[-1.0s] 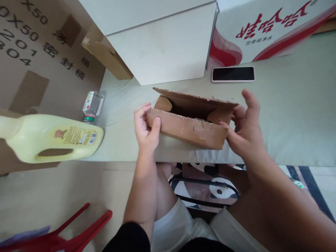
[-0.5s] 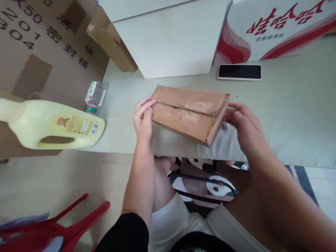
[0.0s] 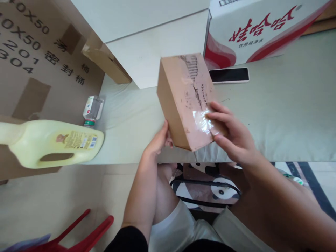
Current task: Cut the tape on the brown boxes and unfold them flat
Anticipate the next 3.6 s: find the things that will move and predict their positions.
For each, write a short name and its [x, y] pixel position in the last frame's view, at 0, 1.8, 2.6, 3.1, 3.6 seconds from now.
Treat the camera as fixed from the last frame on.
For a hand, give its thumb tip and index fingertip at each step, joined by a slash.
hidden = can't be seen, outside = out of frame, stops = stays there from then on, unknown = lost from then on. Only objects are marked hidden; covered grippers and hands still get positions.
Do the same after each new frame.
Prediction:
brown cardboard box with black scribbles: [186, 102] hidden hidden [191, 127] [191, 127]
white utility knife: hidden hidden [233, 160] [258, 168] [247, 167]

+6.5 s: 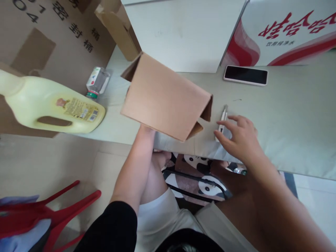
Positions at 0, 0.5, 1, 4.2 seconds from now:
brown cardboard box with black scribbles: hidden [199, 114] [204, 104] outside
white utility knife: [222, 122] hidden hidden [198, 118]
right hand: [215, 130]/[216, 124] [236, 131]/[241, 100] [256, 119]/[262, 102] outside

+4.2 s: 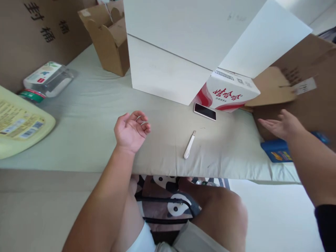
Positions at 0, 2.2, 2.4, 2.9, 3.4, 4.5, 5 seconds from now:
brown cardboard box with notched flaps: [108, 41] [172, 130] [173, 127] [168, 133] [169, 134] hidden [185, 126]
left hand: [129, 111]/[140, 115] [111, 104]/[134, 113] [152, 109]/[158, 116] [165, 111]/[159, 110] [162, 111]/[167, 108] unknown
right hand: [276, 108]/[279, 114] [195, 143]/[189, 139] [204, 141]/[208, 132] [205, 149]/[205, 138] [204, 151]/[203, 139] [194, 155]/[188, 142] [213, 147]/[206, 133]

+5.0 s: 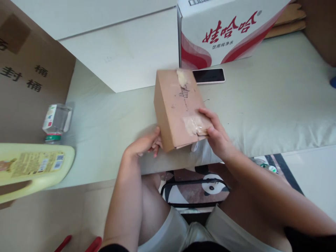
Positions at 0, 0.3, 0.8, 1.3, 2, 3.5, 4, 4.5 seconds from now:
brown cardboard box with notched flaps: [180, 109] [165, 124] [164, 135] stops
white utility knife: [195, 145] [195, 138] [195, 130] [210, 116] [228, 168] [227, 169] [229, 165] [227, 176]
right hand: [205, 130]/[195, 111] [195, 139]/[181, 123] [195, 133]/[194, 128] [210, 112]/[211, 102] [195, 158]/[197, 159] [193, 154]/[196, 161] [189, 154]/[199, 164] [189, 161]/[203, 173]

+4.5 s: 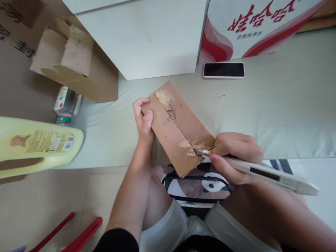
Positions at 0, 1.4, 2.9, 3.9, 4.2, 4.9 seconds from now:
brown cardboard box with notched flaps: [177, 128] [164, 128] [183, 103] [186, 96] [190, 102] [179, 124]
white utility knife: [256, 172] [211, 122] hidden hidden hidden hidden
left hand: [150, 112]/[146, 103] [127, 106]/[134, 101] [148, 102]/[150, 109] [131, 100]/[147, 103] [152, 106]/[151, 104] [144, 104]/[147, 110]
right hand: [210, 153]/[223, 167] [200, 139]/[188, 133] [201, 136]/[212, 107] [208, 124]/[214, 116] [231, 115]/[228, 115] [223, 116]/[223, 117]

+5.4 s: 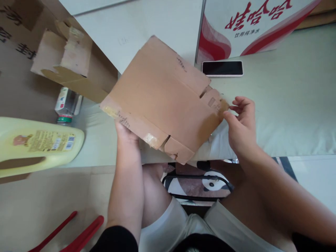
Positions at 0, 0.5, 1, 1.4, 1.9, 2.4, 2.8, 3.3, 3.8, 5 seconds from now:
brown cardboard box with notched flaps: [164, 99] [168, 101] [174, 102] [174, 104] [174, 106] [174, 107] [175, 94] [180, 96] outside hidden
left hand: [120, 99]/[135, 99] [121, 100]/[132, 102] [113, 101]/[128, 96] [116, 103]/[127, 98] [117, 103]/[129, 99] [118, 102]/[129, 99] [133, 99]/[136, 99] [118, 96]/[131, 98] [105, 102]/[129, 105] [92, 114]/[98, 120]
right hand: [223, 114]/[232, 100] [218, 112]/[217, 116] [218, 112]/[222, 117] [218, 112]/[221, 117] [218, 112]/[223, 117] [218, 112]/[224, 118] [217, 111]/[220, 116] [217, 117]/[215, 123] outside [166, 94]/[168, 89]

